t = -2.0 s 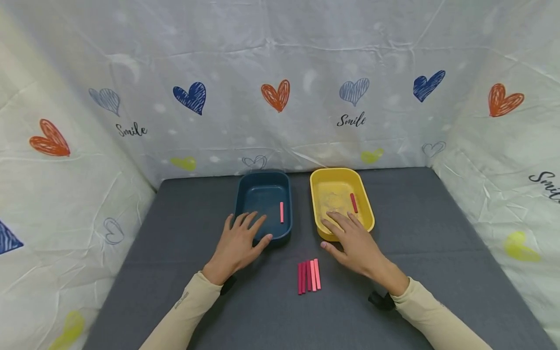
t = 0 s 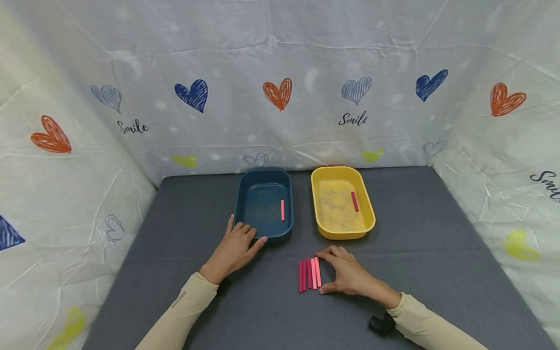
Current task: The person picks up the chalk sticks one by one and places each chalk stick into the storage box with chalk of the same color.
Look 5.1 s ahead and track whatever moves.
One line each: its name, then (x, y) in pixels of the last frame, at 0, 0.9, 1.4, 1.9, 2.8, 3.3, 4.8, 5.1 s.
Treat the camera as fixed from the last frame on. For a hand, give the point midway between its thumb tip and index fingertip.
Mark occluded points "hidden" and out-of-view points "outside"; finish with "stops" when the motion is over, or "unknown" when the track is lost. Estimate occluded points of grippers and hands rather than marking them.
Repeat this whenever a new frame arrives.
light pink chalk stick: (318, 272) (316, 262) (312, 237) (299, 218) (271, 198) (261, 197) (253, 208) (258, 208)
right hand: (300, 269) (299, 260) (293, 236) (282, 217) (254, 196) (244, 196) (236, 206) (236, 204)

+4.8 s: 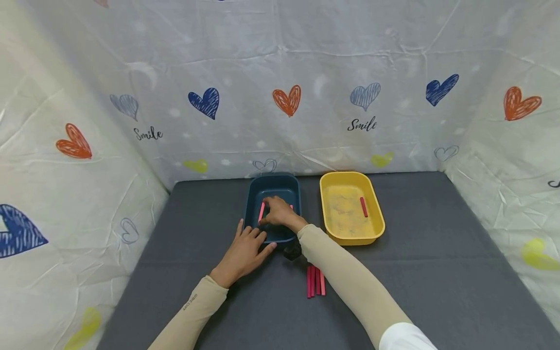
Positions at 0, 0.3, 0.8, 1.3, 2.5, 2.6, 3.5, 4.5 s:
right hand: (245, 210) (245, 207) (249, 198) (255, 202) (285, 234) (286, 238) (298, 262) (304, 274)

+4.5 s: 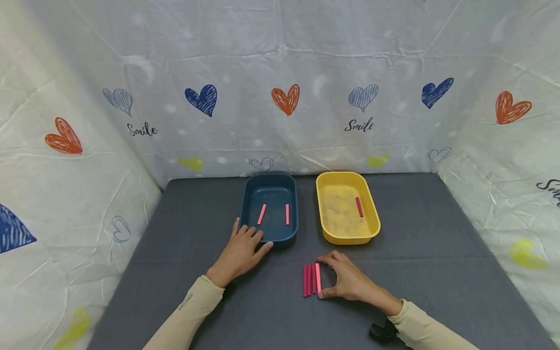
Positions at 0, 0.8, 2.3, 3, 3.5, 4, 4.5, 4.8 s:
light pink chalk stick: (318, 278) (319, 278) (322, 267) (324, 237) (318, 220) (307, 203) (296, 190) (286, 187)
right hand: (300, 274) (301, 275) (304, 264) (306, 235) (301, 220) (291, 204) (278, 192) (268, 187)

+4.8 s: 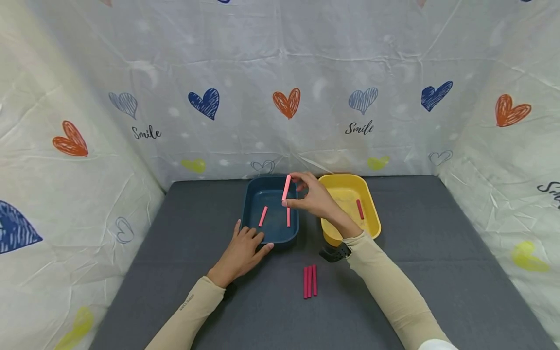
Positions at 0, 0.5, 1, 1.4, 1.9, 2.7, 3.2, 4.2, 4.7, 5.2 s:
light pink chalk stick: (286, 189) (272, 188) (261, 195) (256, 200) (255, 204) (257, 211) stops
right hand: (269, 189) (256, 188) (246, 194) (241, 198) (240, 203) (240, 209) (242, 204) (255, 197) (267, 203) (277, 215)

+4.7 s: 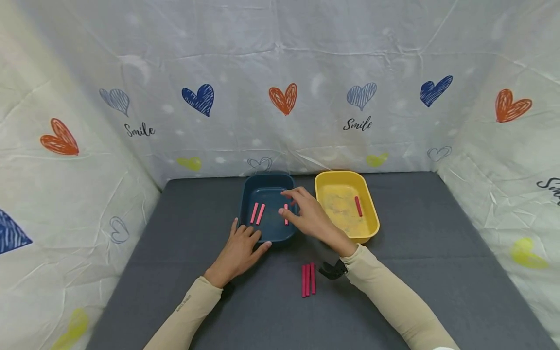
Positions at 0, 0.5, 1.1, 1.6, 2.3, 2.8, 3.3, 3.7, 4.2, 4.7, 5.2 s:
right hand: (264, 201) (274, 214) (293, 220) (311, 226) (332, 231) (335, 233) (335, 238) stops

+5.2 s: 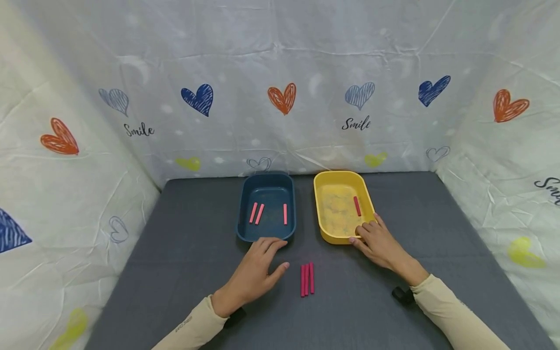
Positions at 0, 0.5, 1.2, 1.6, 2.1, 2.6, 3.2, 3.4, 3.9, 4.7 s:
dark pink chalk stick: (303, 281) (303, 281) (303, 281) (303, 280) (303, 279) (303, 267) (306, 244) (308, 235) (315, 221) (332, 201)
left hand: (272, 252) (282, 263) (288, 276) (287, 277) (288, 276) (288, 265) (291, 243) (292, 234) (299, 221) (315, 202)

